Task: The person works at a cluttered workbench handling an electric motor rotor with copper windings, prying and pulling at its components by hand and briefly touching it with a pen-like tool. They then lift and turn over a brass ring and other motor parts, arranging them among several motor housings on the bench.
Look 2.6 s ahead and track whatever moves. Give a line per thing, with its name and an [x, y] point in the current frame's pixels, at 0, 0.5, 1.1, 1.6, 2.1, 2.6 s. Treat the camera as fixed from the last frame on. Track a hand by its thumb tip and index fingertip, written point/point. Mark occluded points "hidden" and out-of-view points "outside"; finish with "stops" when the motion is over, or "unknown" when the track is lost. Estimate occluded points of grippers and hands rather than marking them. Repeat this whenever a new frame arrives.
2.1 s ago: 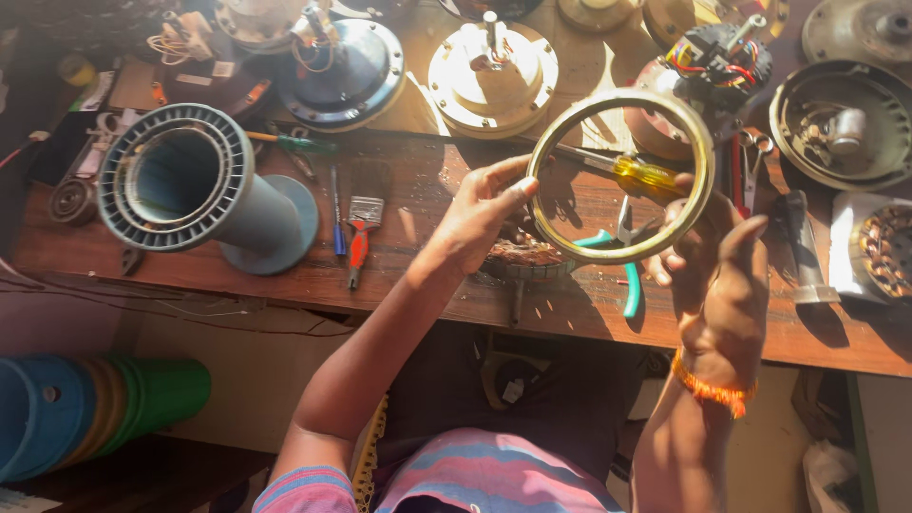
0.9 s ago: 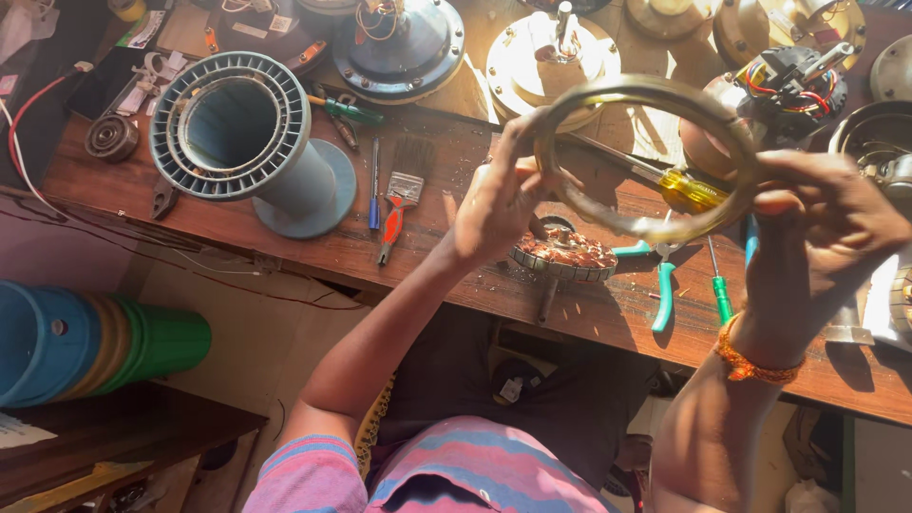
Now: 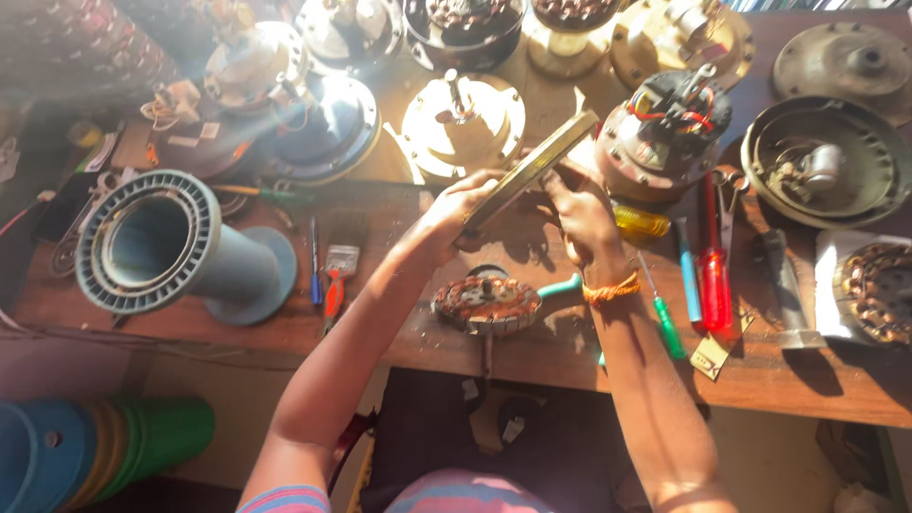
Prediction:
brass ring: [529, 172] [542, 108] [648, 52] [602, 75] [614, 69] [619, 70]
left hand: [500, 184]/[518, 180] [510, 181]/[512, 168] [560, 123]/[572, 109] [544, 126]/[553, 130] [550, 128]/[563, 126] [546, 133]/[560, 120]
right hand: [542, 168]/[527, 161] [592, 149]/[585, 153] [655, 147]/[659, 134] [620, 149]/[656, 120] [605, 162]/[658, 148] [602, 161]/[628, 142]

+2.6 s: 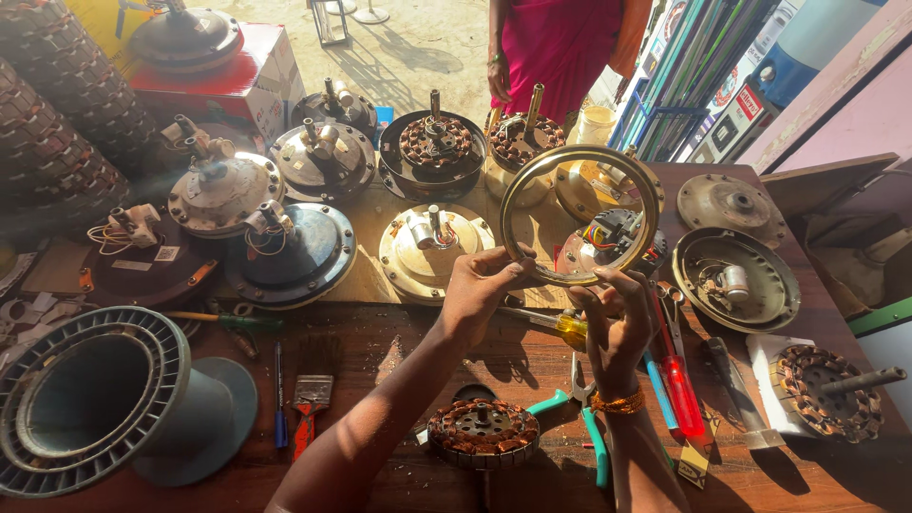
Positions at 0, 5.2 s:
brass ring: [580, 215] [613, 198]
left hand: [522, 264]/[531, 251] [170, 115]/[111, 76]
right hand: [575, 289]/[596, 274] [579, 268]/[572, 250]

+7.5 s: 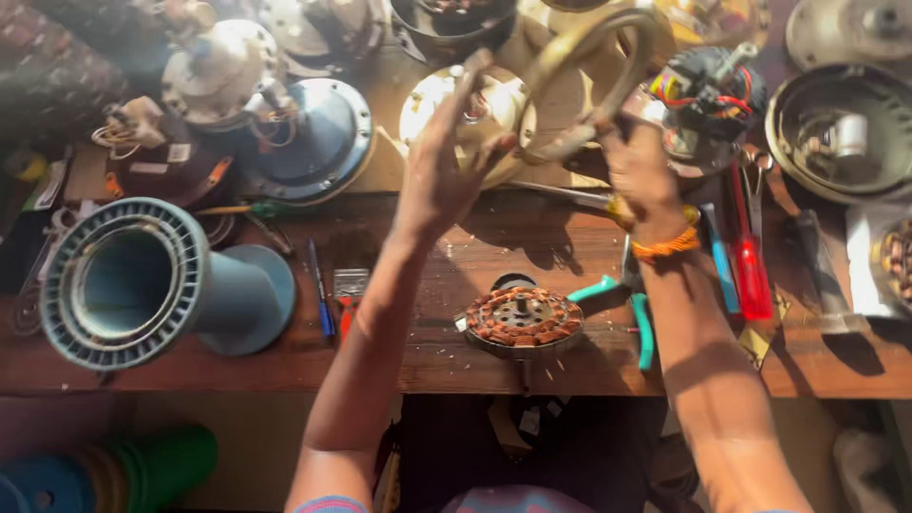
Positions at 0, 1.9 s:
brass ring: [587, 86] [496, 229]
left hand: [491, 133]/[467, 63] [288, 163]/[321, 170]
right hand: [588, 106]/[585, 106] [483, 90]/[468, 65]

